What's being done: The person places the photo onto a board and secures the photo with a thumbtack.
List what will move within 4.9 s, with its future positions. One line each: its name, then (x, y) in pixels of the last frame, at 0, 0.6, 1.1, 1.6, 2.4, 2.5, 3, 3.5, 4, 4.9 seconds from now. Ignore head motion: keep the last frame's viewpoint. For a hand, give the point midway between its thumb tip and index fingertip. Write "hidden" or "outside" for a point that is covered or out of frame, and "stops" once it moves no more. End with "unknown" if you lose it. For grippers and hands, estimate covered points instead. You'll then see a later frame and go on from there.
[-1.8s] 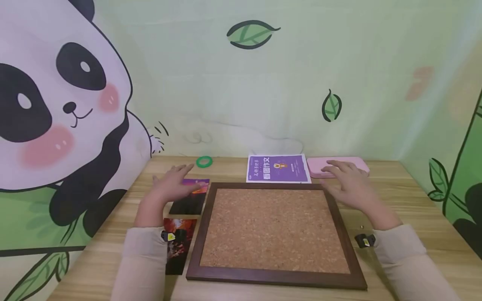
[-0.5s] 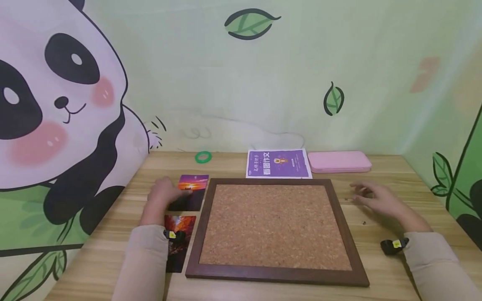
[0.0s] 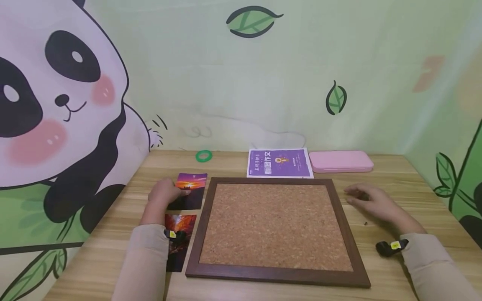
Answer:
purple sunset photo: (188, 191) (186, 180) (187, 174) (189, 170) (194, 171) (198, 171) (225, 196) (231, 209) (240, 210) (242, 216)
small metal thumbtack: (347, 200) (346, 200) (348, 199) (348, 199) (348, 200) (348, 199) (348, 200) (350, 202) (350, 202) (259, 175)
left hand: (184, 188) (180, 173) (181, 166) (182, 162) (187, 160) (189, 157) (217, 175) (225, 189) (232, 190) (234, 196)
right hand: (335, 191) (335, 194) (336, 192) (337, 194) (337, 195) (337, 195) (337, 193) (340, 196) (339, 197) (256, 175)

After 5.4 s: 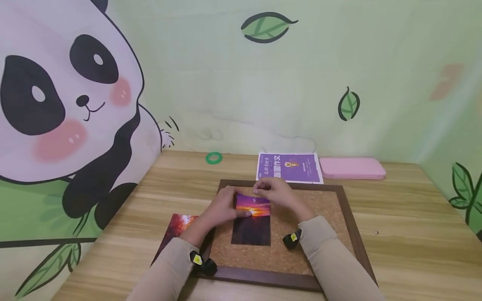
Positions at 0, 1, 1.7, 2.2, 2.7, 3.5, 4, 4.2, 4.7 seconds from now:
small metal thumbtack: (254, 191) (254, 200) stops

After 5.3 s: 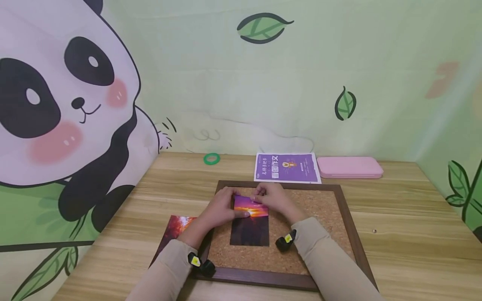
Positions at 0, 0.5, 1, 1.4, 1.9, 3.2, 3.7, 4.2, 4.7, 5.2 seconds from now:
red autumn forest photo: (172, 232) (172, 232) (172, 232) (172, 232) (172, 232) (172, 232) (172, 232) (178, 242) (185, 224) (186, 223)
left hand: (242, 200) (242, 200) (242, 200) (242, 200) (242, 200) (233, 191) (198, 201) (194, 205) (195, 194) (189, 201)
right hand: (250, 193) (250, 194) (250, 194) (249, 193) (250, 192) (261, 180) (303, 177) (352, 186) (363, 203) (360, 217)

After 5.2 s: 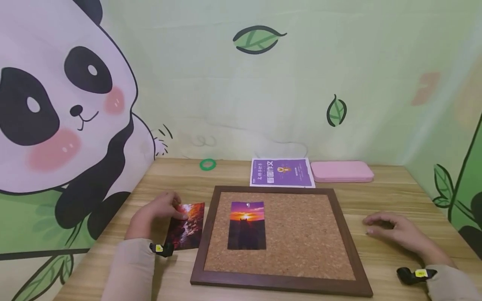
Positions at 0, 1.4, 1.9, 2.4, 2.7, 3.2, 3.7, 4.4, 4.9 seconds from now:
red autumn forest photo: (186, 226) (182, 218) (191, 196) (270, 202) (275, 201) (282, 210) (289, 219) (290, 221) (289, 210)
small metal thumbtack: (367, 234) (363, 231) (364, 224) (348, 206) (344, 201) (338, 198) (339, 198) (309, 189) (285, 203)
left hand: (186, 206) (180, 194) (182, 174) (248, 174) (251, 175) (261, 185) (271, 197) (272, 200) (271, 202)
right hand: (353, 219) (351, 222) (351, 216) (339, 199) (333, 195) (329, 193) (329, 193) (301, 185) (278, 198)

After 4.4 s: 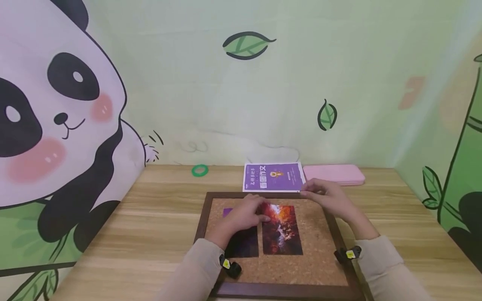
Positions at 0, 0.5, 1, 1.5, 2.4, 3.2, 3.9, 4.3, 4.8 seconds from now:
small metal thumbtack: (301, 193) (278, 208) (278, 211) (277, 212) (278, 205) stops
right hand: (294, 190) (271, 203) (273, 207) (272, 206) (273, 202) stops

